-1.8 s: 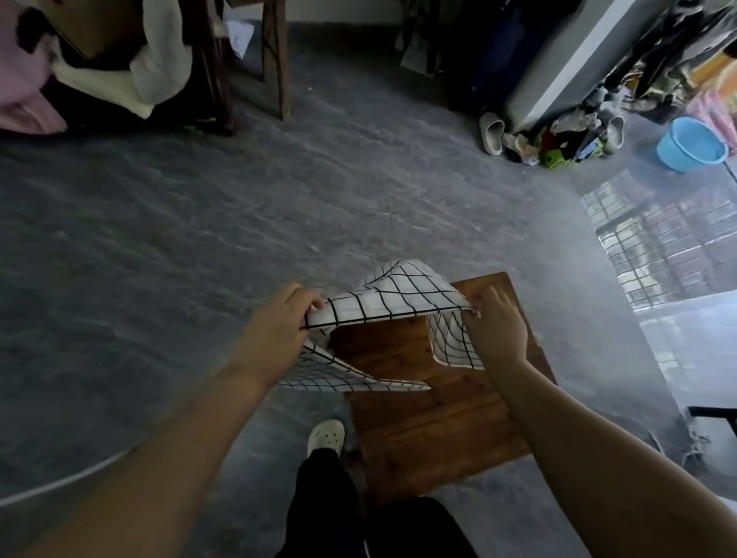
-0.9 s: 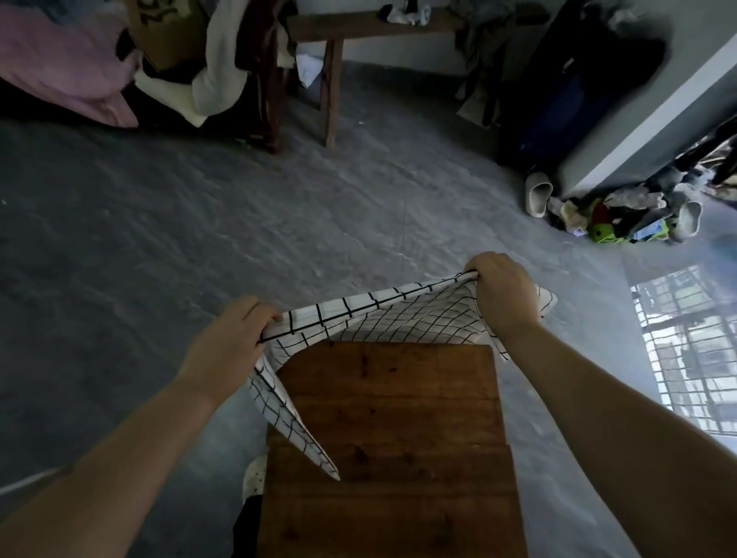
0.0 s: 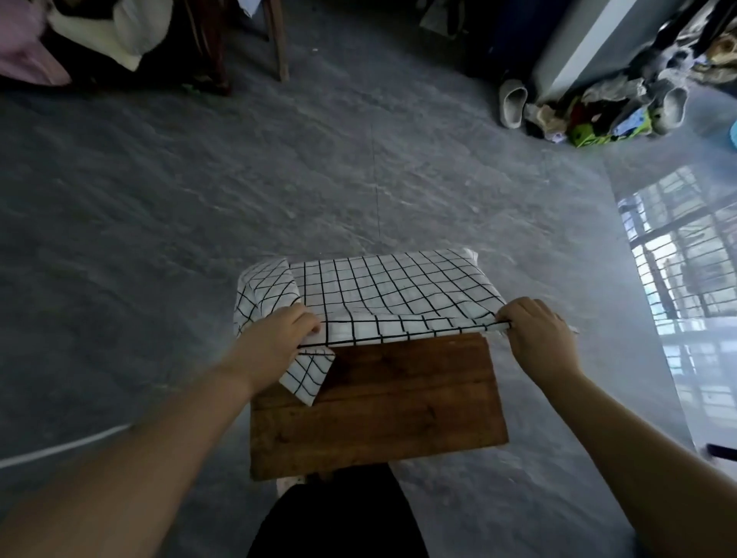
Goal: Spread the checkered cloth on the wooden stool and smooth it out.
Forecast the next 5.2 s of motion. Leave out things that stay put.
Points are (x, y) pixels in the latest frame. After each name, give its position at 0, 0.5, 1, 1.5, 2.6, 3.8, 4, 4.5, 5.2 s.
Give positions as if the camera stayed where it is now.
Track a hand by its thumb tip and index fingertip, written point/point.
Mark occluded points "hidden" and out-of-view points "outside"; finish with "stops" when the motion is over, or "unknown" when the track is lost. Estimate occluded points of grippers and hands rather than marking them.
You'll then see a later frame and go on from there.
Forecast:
white checkered cloth: (374, 293) (367, 341) (375, 346) (363, 349) (353, 349) (334, 367) (333, 367) (329, 369) (332, 374)
left hand: (295, 353)/(316, 334) (304, 415)/(324, 397) (319, 433)/(335, 418) (333, 418)/(341, 404) (342, 385)/(322, 376) (278, 437)/(259, 418) (284, 434)/(251, 424) (260, 439)/(254, 426) (240, 482)/(254, 452)
right hand: (511, 325)/(501, 320) (488, 409)/(480, 399) (469, 423)/(462, 413) (360, 414)/(353, 401) (379, 381)/(376, 374) (371, 429)/(359, 421) (369, 426)/(359, 420) (369, 426)/(361, 420) (359, 458)/(352, 453)

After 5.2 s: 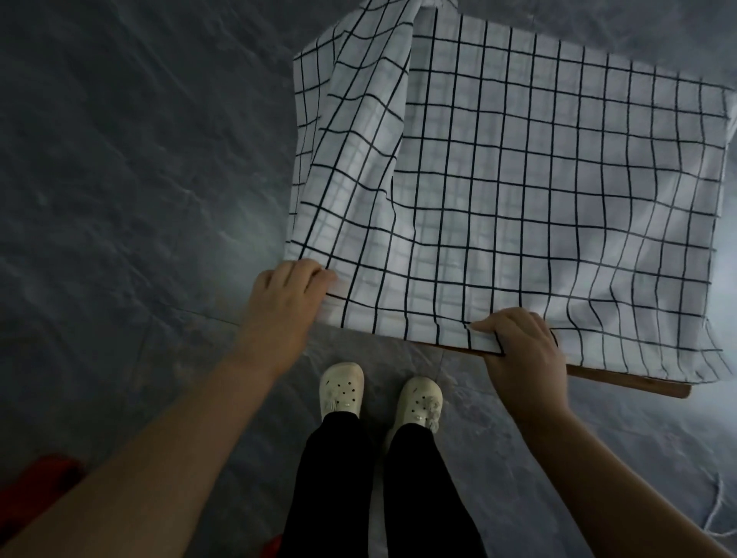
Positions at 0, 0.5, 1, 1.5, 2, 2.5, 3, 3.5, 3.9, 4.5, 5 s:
white checkered cloth: (501, 190) (506, 205) (515, 210) (529, 225) (525, 243) (528, 245) (541, 206) (536, 202) (547, 207) (609, 228) (647, 242)
left hand: (293, 310)/(325, 276) (318, 362)/(335, 296) (423, 370)/(435, 350) (412, 368)/(427, 351) (402, 399)/(422, 381) (470, 421)/(468, 370) (502, 316)/(495, 242) (576, 339)/(591, 284) (667, 370)/(705, 324) (658, 380)/(674, 328) (674, 384)/(689, 332)
right hand: (484, 339)/(477, 329) (472, 366)/(460, 349) (487, 370)/(474, 337) (641, 397)/(635, 381) (631, 448)/(625, 439) (596, 440)/(598, 424) (576, 326)/(612, 280) (688, 322)/(712, 304) (712, 358)/(723, 357) (706, 393)/(695, 419) (735, 409)/(716, 427)

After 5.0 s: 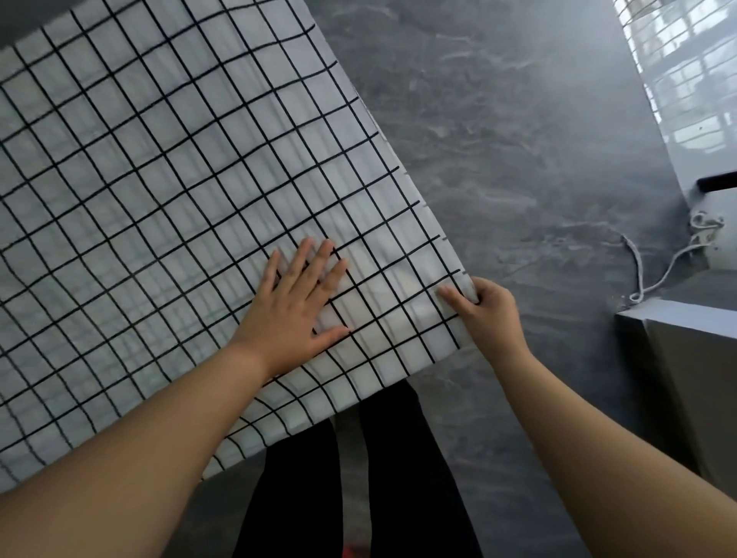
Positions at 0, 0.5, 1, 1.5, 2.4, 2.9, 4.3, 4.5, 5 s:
white checkered cloth: (196, 230) (169, 226) (91, 253) (72, 268) (81, 252) (66, 265) outside outside outside
left hand: (349, 323)/(340, 255) (344, 295)/(332, 233) (165, 234)/(122, 193) (141, 239)/(114, 191) (146, 241)/(120, 193) (117, 232)/(82, 182) outside outside outside
right hand: (437, 285)/(448, 304) (443, 269)/(466, 252) (271, 246)/(284, 191) (270, 249)/(284, 191) (131, 28)/outside (83, 155)/(64, 103) outside outside outside

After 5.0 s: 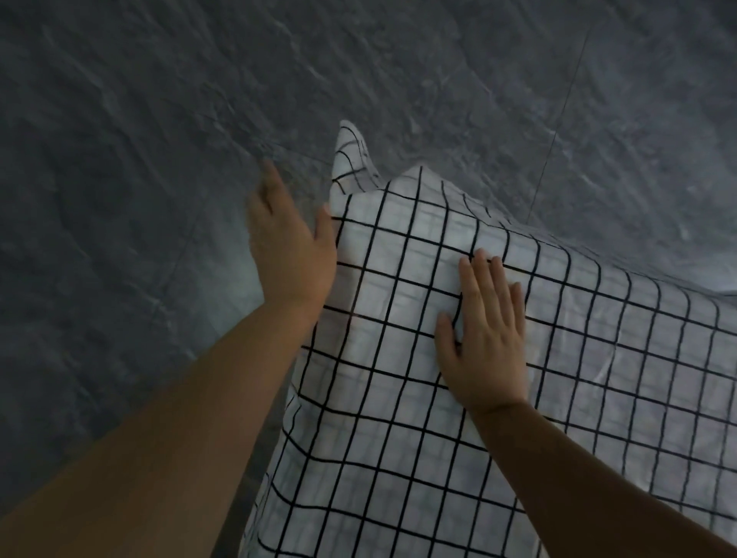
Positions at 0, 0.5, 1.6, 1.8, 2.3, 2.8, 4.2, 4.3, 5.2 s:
white checkered cloth: (507, 426) (504, 435) (504, 437) (492, 434) (481, 434) (511, 468) outside outside outside
left hand: (321, 199)/(274, 157) (395, 293)/(377, 233) (382, 264)/(348, 207) (395, 241)/(366, 188) (394, 242)/(368, 189) (384, 419)/(374, 362) outside outside outside
right hand: (444, 308)/(470, 258) (437, 307)/(461, 256) (435, 250)/(450, 202) (404, 232)/(406, 201) (395, 210)/(419, 217) (388, 366)/(392, 310) outside outside outside

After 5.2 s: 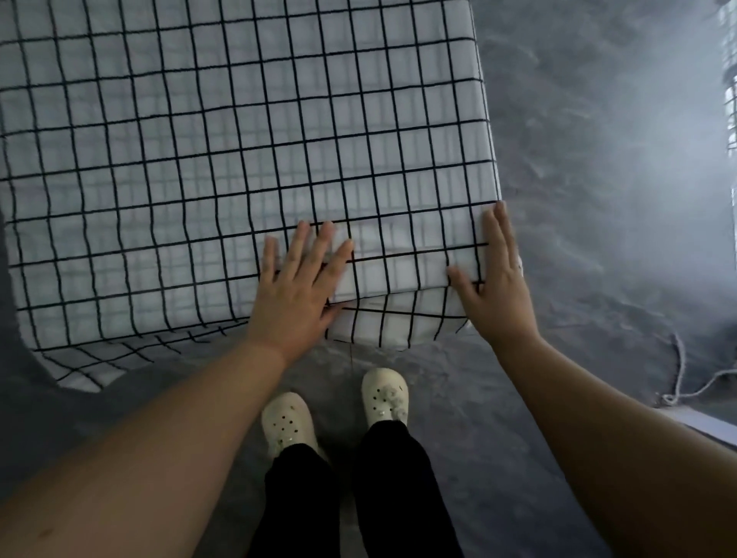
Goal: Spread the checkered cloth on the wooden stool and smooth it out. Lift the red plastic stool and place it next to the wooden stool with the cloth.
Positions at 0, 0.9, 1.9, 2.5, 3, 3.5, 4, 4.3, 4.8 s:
white checkered cloth: (248, 150) (236, 140) (254, 151) (253, 151) (248, 137) hidden hidden hidden hidden
left hand: (339, 304)/(343, 238) (312, 292)/(345, 235) (323, 300)/(348, 238) (335, 305)/(346, 239) (325, 308)/(348, 256) unknown
right hand: (449, 262)/(488, 210) (508, 294)/(487, 213) (525, 295)/(507, 268) (525, 303)/(522, 307) (434, 313)/(435, 250) unknown

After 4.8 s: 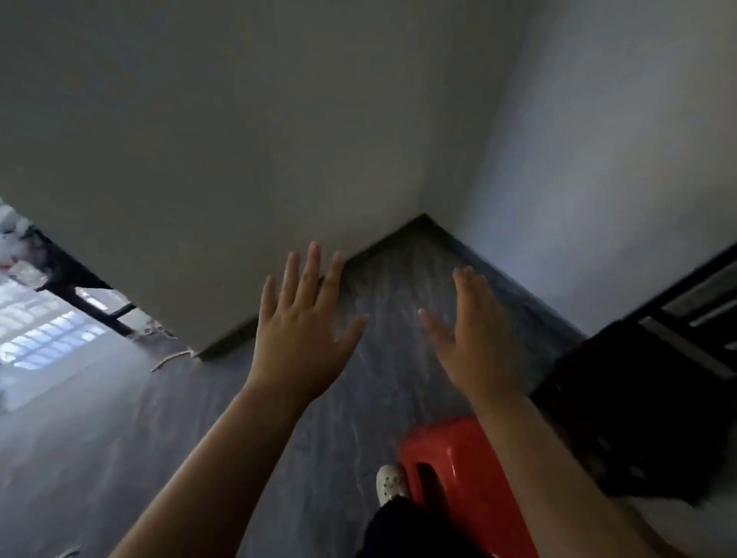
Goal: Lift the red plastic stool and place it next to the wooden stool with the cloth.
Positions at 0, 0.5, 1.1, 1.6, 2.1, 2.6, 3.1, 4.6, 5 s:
red plastic stool: (484, 489) (484, 489) (484, 489) (506, 496) (455, 421) (276, 388) (33, 471) outside outside
left hand: (364, 313)/(334, 250) (520, 381)/(513, 322) (518, 440)/(512, 401) (505, 448)/(485, 410) (437, 382)/(412, 364) (231, 386)/(219, 393) outside outside outside
right hand: (419, 307)/(458, 267) (567, 416)/(616, 399) (553, 491)/(593, 521) (534, 491)/(571, 541) (478, 409)/(515, 421) (286, 367)/(316, 348) (35, 432)/(62, 409) outside outside

